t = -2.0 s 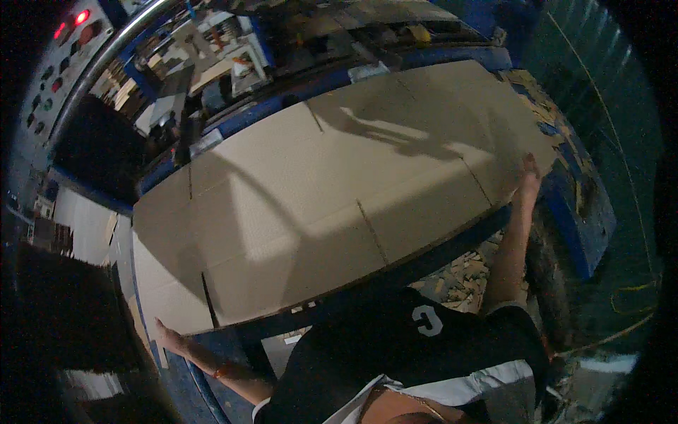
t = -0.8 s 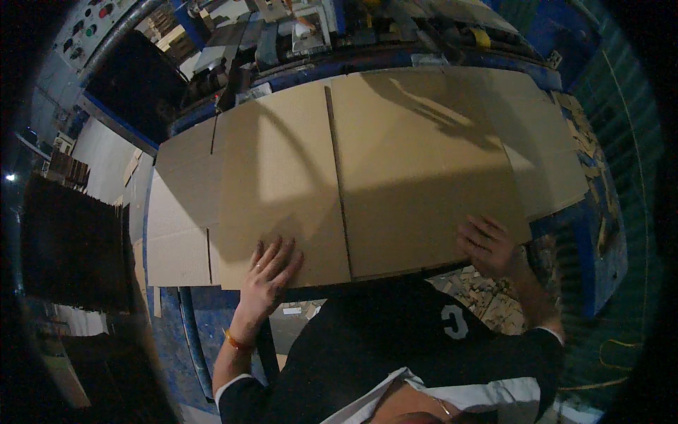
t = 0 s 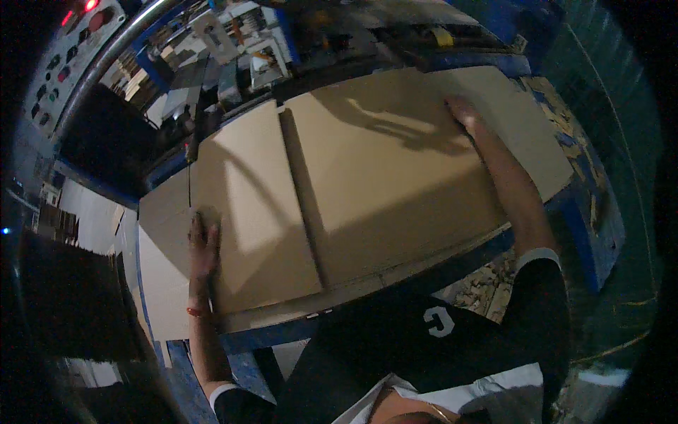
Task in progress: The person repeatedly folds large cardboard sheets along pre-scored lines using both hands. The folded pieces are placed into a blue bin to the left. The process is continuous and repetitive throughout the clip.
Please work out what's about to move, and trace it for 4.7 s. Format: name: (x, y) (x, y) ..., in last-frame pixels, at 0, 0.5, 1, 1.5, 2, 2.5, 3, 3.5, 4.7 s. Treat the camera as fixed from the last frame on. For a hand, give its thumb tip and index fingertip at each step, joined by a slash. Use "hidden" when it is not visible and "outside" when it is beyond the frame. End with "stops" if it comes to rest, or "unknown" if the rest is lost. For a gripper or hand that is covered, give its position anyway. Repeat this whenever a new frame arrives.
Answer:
slotted cardboard sheet: (344, 180) (331, 187) (328, 173) (304, 106) hidden hidden hidden hidden hidden
slotted cardboard sheet: (167, 249) (167, 249) (167, 249) (167, 249) (350, 183) (354, 181) (342, 223) (334, 193) hidden
slotted cardboard sheet: hidden hidden hidden hidden hidden hidden (516, 150) (516, 150) (361, 188)
left hand: (214, 231)/(198, 216) (229, 233)/(199, 213) (270, 283)/(237, 239) (243, 162)/(205, 139) (151, 302)/(150, 306) (142, 324)/(142, 317) (212, 321)/(204, 306) (271, 296)/(274, 268) (168, 312)/(159, 303)
right hand: (443, 98)/(443, 95) (431, 120)/(431, 102) (454, 241)/(442, 202) (409, 129)/(406, 106) (536, 185)/(548, 185) (556, 152)/(565, 146) (494, 248)/(495, 235) (449, 239)/(439, 221) (516, 177)/(536, 178)

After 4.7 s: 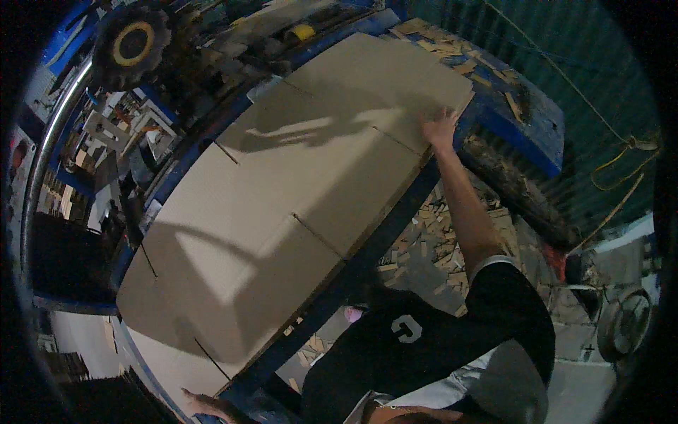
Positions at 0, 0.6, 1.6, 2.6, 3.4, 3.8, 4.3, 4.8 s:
slotted cardboard sheet: (270, 201) (278, 200) (264, 225) (265, 212) (244, 199) (239, 200) (201, 150) hidden
slotted cardboard sheet: hidden hidden (163, 350) (163, 350) (163, 350) (163, 350) (163, 350) (273, 205)
left hand: (188, 393)/(175, 389) (169, 389)/(165, 379) (234, 342)/(224, 323) (182, 285)/(160, 280) (260, 317)/(234, 291) (259, 317)/(232, 295) (176, 238)/(144, 229) (185, 396)/(189, 395)
right hand: (422, 117)/(443, 109) (444, 55)/(443, 37) (385, 154)/(372, 148) (358, 114)/(350, 94) (369, 169)/(350, 140) (376, 162)/(352, 137) (301, 123)/(295, 105) (435, 111)/(453, 102)

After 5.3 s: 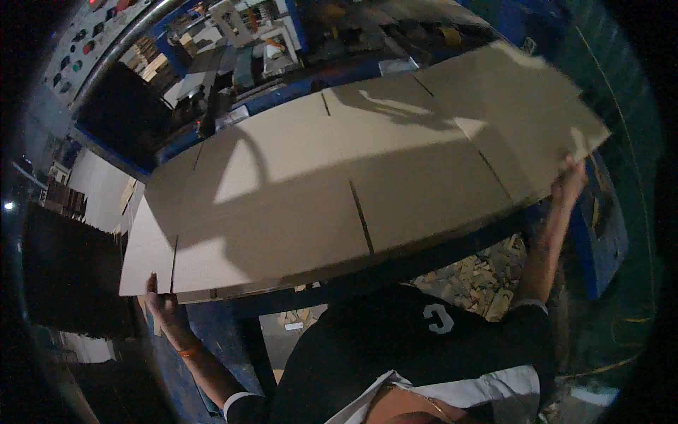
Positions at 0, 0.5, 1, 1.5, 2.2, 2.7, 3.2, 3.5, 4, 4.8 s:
slotted cardboard sheet: (344, 175) (340, 193) (333, 151) (316, 101) hidden hidden hidden hidden hidden hidden
slotted cardboard sheet: hidden (181, 230) (181, 230) (181, 230) (360, 172) (349, 187) (338, 184) (320, 157) (313, 99) hidden
slotted cardboard sheet: hidden hidden hidden hidden hidden hidden (176, 230) (176, 230) (176, 230) (346, 175)
left hand: (154, 293)/(156, 280) (243, 287)/(244, 271) (240, 251)/(240, 226) (224, 195)/(195, 173) (151, 283)/(148, 282) (143, 291)/(144, 284) (279, 287)/(286, 260) (257, 255)/(268, 230) (239, 146)/(234, 120) (148, 274)/(139, 283)
right hand: (566, 156)/(571, 146) (447, 253)/(435, 250) (436, 206)/(427, 166) (424, 128)/(428, 97) (562, 178)/(563, 170) (564, 177)/(568, 166) (466, 232)/(446, 226) (455, 197)/(436, 177) (407, 105)/(413, 85) (552, 174)/(551, 167)

